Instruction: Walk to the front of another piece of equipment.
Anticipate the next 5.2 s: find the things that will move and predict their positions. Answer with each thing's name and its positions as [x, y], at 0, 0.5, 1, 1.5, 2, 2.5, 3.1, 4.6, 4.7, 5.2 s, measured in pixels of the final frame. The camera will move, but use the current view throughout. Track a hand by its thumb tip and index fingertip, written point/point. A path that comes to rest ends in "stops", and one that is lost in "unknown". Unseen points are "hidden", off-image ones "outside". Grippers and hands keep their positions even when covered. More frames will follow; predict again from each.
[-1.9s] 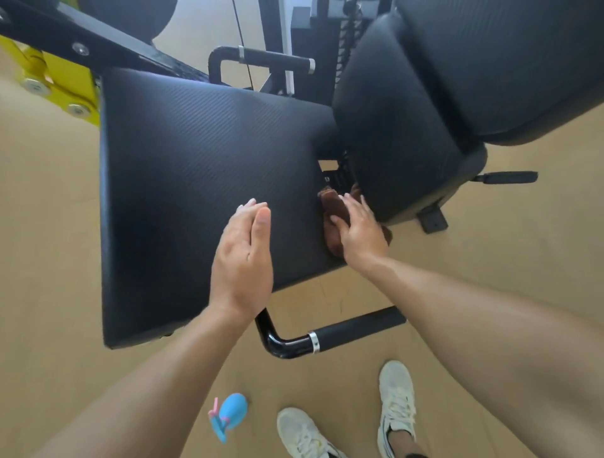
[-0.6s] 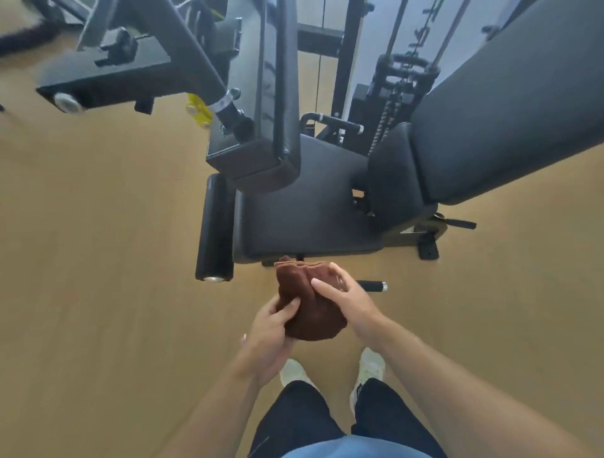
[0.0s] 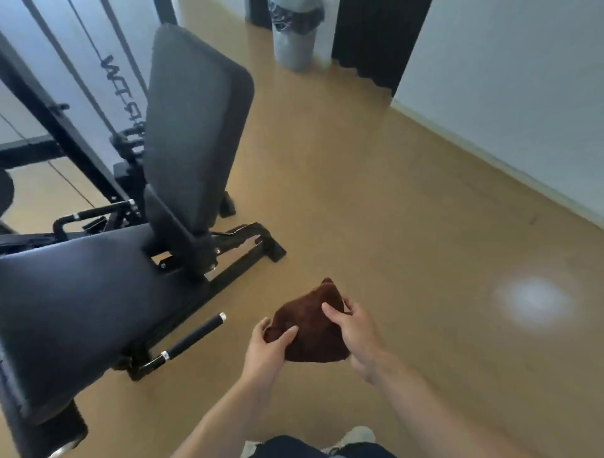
brown towel: [310, 326] [533, 309] outside outside outside outside outside hidden hidden hidden
left hand: [297, 325]/[277, 315] [563, 322]/[536, 301] outside outside outside outside outside unknown
right hand: [321, 307]/[321, 301] [547, 316]/[544, 288] outside outside outside outside outside unknown

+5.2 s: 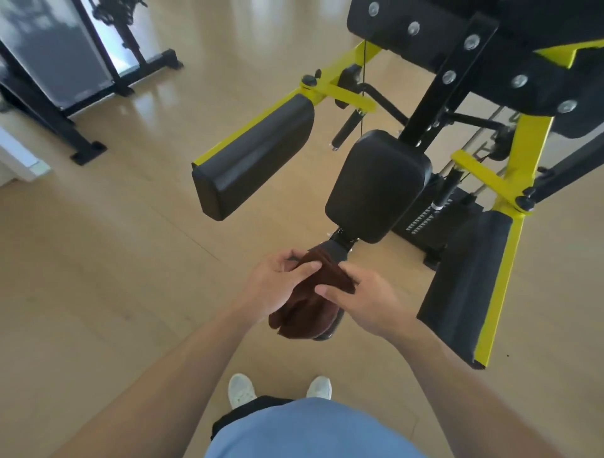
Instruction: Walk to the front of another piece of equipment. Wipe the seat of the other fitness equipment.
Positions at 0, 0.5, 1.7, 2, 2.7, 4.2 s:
brown towel: [310, 302] [295, 289] [315, 304] [298, 278] [300, 252] [293, 265]
left hand: [318, 261]/[315, 263] [278, 287]/[297, 301] [256, 289]/[265, 298] [261, 271]/[264, 272] [261, 260]/[265, 261] [271, 263]/[264, 246]
right hand: [316, 283]/[324, 284] [290, 260]/[289, 261] [311, 287]/[325, 277] [304, 272]/[319, 263] [297, 246]/[304, 240] [278, 250]/[284, 256]

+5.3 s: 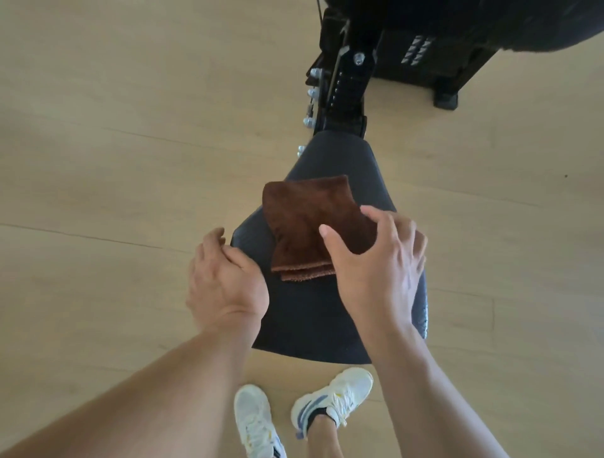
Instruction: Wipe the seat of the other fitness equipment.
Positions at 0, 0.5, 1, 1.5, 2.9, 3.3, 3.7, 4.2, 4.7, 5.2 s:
brown towel: [310, 225] [304, 231] [255, 188] [361, 222] [347, 207] [373, 238] [340, 322] [375, 324] [382, 263] [314, 332]
left hand: [220, 250]/[219, 228] [221, 250]/[219, 230] [235, 254]/[225, 243] [224, 252]/[228, 240] [221, 253]/[229, 243] [221, 252]/[228, 243] [222, 253]/[228, 242] [223, 254]/[229, 243] [222, 251]/[229, 242] [202, 268]/[196, 260]
right hand: [328, 225]/[362, 203] [324, 199]/[352, 200] [238, 166]/[248, 151] [447, 186]/[465, 171] [365, 183]/[392, 199] [402, 248]/[413, 230] [322, 365]/[332, 316] [399, 346]/[447, 326] [413, 242]/[420, 233] [290, 370]/[284, 317]

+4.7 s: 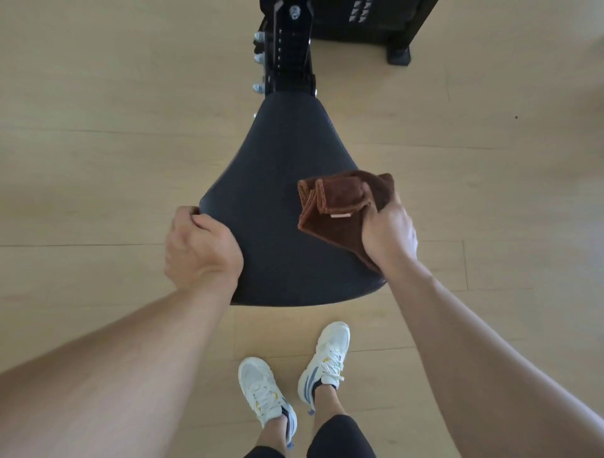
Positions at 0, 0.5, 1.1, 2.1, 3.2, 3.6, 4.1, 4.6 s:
brown towel: [343, 212] [286, 279] [223, 229] [242, 166] [272, 276] [337, 278] [346, 236] [334, 176]
left hand: [189, 221]/[196, 214] [173, 243]/[167, 238] [145, 283]/[151, 271] [222, 163]/[227, 164] [253, 352]/[225, 310] [330, 319]/[309, 274] [357, 236]/[342, 197] [340, 158]/[324, 122]
right hand: [367, 186]/[375, 179] [269, 315]/[258, 271] [169, 220]/[174, 188] [220, 130]/[263, 139] [267, 335]/[251, 284] [348, 300]/[363, 261] [371, 222]/[389, 200] [350, 144]/[349, 152]

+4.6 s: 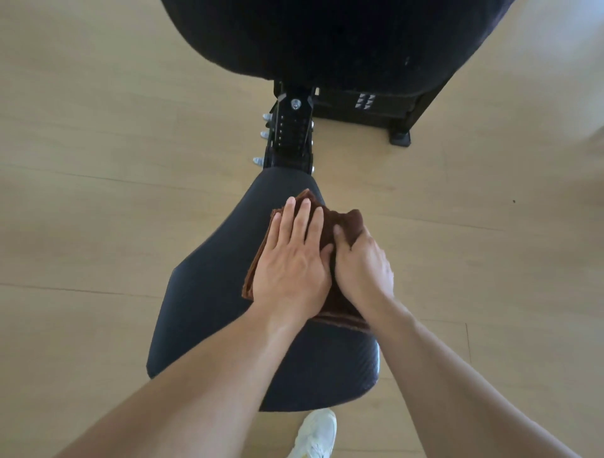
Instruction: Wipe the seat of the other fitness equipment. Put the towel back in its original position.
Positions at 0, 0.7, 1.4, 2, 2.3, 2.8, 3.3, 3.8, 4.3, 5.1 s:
brown towel: [321, 255] [298, 206] [272, 237] [200, 274] [252, 356] outside hidden hidden hidden hidden
left hand: [328, 238]/[315, 201] [290, 174]/[285, 160] [200, 261]/[204, 243] [137, 320]/[158, 328] [191, 442]/[199, 433] outside unknown
right hand: [340, 224]/[340, 230] [300, 161]/[307, 164] [217, 256]/[241, 212] [141, 294]/[165, 264] [214, 408]/[219, 374] outside unknown

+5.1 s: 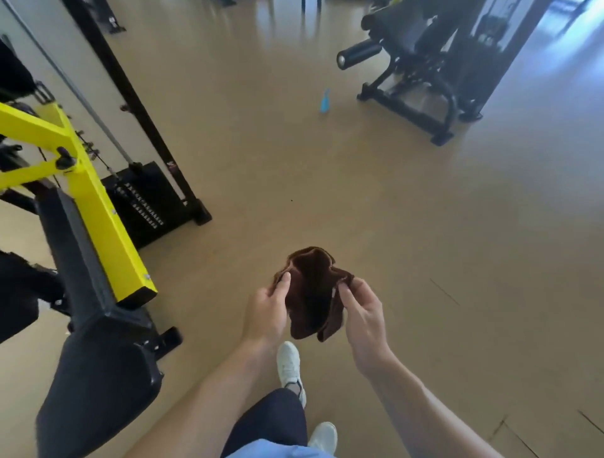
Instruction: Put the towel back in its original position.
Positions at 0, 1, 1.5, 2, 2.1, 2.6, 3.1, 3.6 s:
brown towel: [312, 291] [402, 110] [442, 59] [456, 28] [464, 18] [479, 40] [484, 40] [470, 76]
left hand: [288, 270]/[302, 285] [407, 128]/[406, 120] [446, 66]/[447, 67] [455, 52]/[450, 53] [456, 43]/[451, 47] [462, 38]/[458, 43] [465, 42]/[462, 47] [453, 75]/[449, 77]
right hand: [343, 284]/[334, 288] [410, 116]/[409, 103] [446, 48]/[448, 47] [470, 5]/[466, 9] outside [506, 33]/[503, 37] [504, 34]/[504, 37] [485, 74]/[486, 72]

